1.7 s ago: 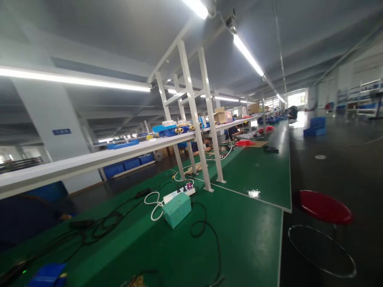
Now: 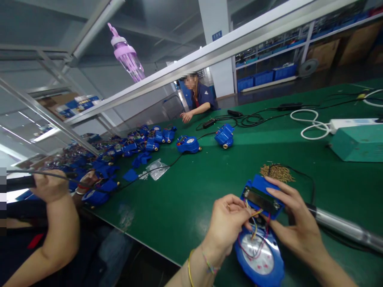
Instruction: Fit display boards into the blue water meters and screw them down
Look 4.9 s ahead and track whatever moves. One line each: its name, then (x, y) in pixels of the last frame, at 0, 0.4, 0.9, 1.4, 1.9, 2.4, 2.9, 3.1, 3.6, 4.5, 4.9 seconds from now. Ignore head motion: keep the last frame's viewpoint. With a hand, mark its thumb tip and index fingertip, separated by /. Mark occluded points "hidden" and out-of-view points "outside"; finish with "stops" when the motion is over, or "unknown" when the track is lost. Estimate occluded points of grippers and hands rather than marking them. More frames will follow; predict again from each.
left hand: (263, 208)/(248, 211) (260, 204)/(251, 211) (259, 200)/(249, 209) (257, 202)/(252, 209) (258, 203)/(249, 211) (257, 205)/(250, 212) (260, 202)/(248, 207) (257, 199)/(249, 206) (257, 199)/(250, 208) (254, 207)/(240, 189) (255, 212)/(250, 179)
right hand: (265, 210)/(267, 193) (268, 208)/(270, 191) (269, 206)/(269, 188) (269, 205)/(269, 188) (268, 205)/(268, 187) (267, 206)/(270, 187) (269, 206)/(270, 186) (269, 206)/(270, 186) (269, 208)/(269, 187) (262, 210)/(262, 185) (264, 212)/(260, 187)

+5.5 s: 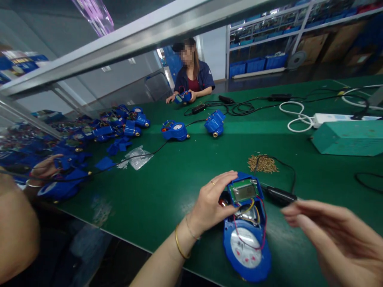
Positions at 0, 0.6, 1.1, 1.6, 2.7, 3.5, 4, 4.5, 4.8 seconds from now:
LCD display board in blue holder: (244, 190) (238, 185) (239, 186) (239, 186) (234, 189) (230, 190) (232, 190) (234, 192) (234, 192)
left hand: (244, 206)/(240, 177) (231, 197)/(238, 178) (231, 199)/(239, 181) (230, 198)/(238, 181) (232, 202)/(232, 178) (233, 208)/(224, 178) (234, 208)/(225, 181) (241, 210)/(231, 184) (245, 206)/(233, 184)

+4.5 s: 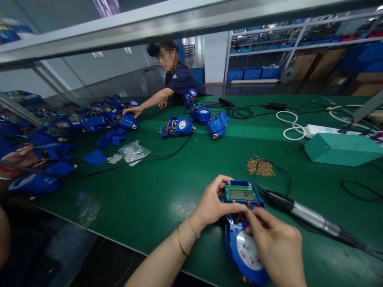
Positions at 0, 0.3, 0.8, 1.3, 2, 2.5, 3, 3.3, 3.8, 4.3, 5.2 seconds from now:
LCD display board in blue holder: (241, 193) (241, 194) (242, 194) (242, 192) (244, 196) (248, 198) (247, 198) (243, 193) (243, 195) (241, 194) (243, 198)
left hand: (249, 211)/(236, 185) (253, 208)/(239, 185) (254, 206)/(240, 185) (255, 205)/(240, 184) (256, 209)/(243, 183) (260, 213)/(249, 184) (259, 213)/(246, 185) (254, 208)/(241, 184) (256, 212)/(242, 184) (255, 208)/(240, 184) (256, 216)/(243, 186)
right hand: (248, 209)/(244, 219) (249, 208)/(244, 219) (255, 213)/(256, 215) (255, 214)/(255, 220) (262, 214)/(264, 213) (271, 201)/(274, 213) (270, 202)/(273, 212) (262, 197)/(261, 204) (255, 201)/(253, 207) (254, 218)/(247, 207) (255, 211)/(256, 222)

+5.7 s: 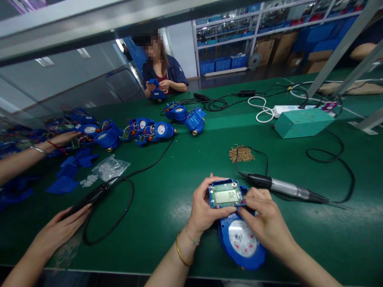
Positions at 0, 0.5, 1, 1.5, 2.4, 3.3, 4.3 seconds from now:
LCD display board in blue holder: (226, 195) (230, 208) (232, 199) (232, 197) (234, 196) (236, 199) (237, 201)
left hand: (240, 211)/(225, 183) (242, 223)/(226, 191) (244, 217)/(232, 186) (246, 213)/(230, 185) (245, 212)/(232, 187) (246, 215)/(234, 187) (250, 218)/(236, 191)
right hand: (239, 204)/(240, 214) (250, 215)/(240, 216) (242, 210)/(236, 215) (240, 208)/(235, 208) (256, 213)/(254, 205) (245, 205)/(243, 207) (256, 212)/(253, 213)

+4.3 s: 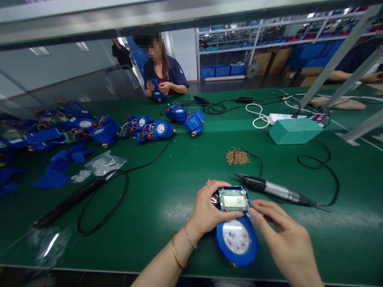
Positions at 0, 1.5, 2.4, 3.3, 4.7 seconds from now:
blue water meter with white dial: (235, 230) (235, 231) (233, 223) (230, 218) (232, 218)
silver and black electric screwdriver: (278, 191) (278, 191) (278, 191) (278, 191) (301, 142)
small brass screw: hidden hidden hidden (225, 182) (242, 184)
left hand: (245, 216)/(233, 190) (237, 219)/(231, 189) (236, 220)/(228, 191) stops
right hand: (251, 211)/(248, 211) (239, 209)/(238, 188) (225, 152)/(226, 150) (226, 181)/(226, 184) (297, 124)/(297, 120)

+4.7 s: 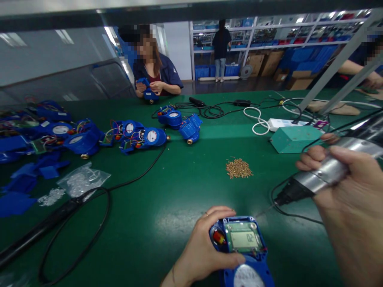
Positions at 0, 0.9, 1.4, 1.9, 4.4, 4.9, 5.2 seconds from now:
blue water meter with white dial: (245, 267) (248, 270) (249, 271) (254, 271) (223, 253) stops
LCD display board in blue holder: (244, 238) (244, 238) (244, 239) (246, 240) (229, 234) stops
silver and black electric screwdriver: (332, 169) (290, 147) (295, 152) (280, 165) hidden hidden hidden
small brass screw: (256, 218) (234, 208) (234, 207) (225, 222) hidden hidden hidden
left hand: (249, 271)/(237, 216) (251, 272)/(238, 216) (251, 273)/(238, 219) (254, 273)/(240, 221) (229, 157)/(226, 156) (232, 159)/(229, 158) (230, 155)/(227, 154)
right hand: (327, 147)/(327, 142) (271, 142)/(277, 135) (283, 142)/(288, 130) (265, 149)/(271, 134) unknown

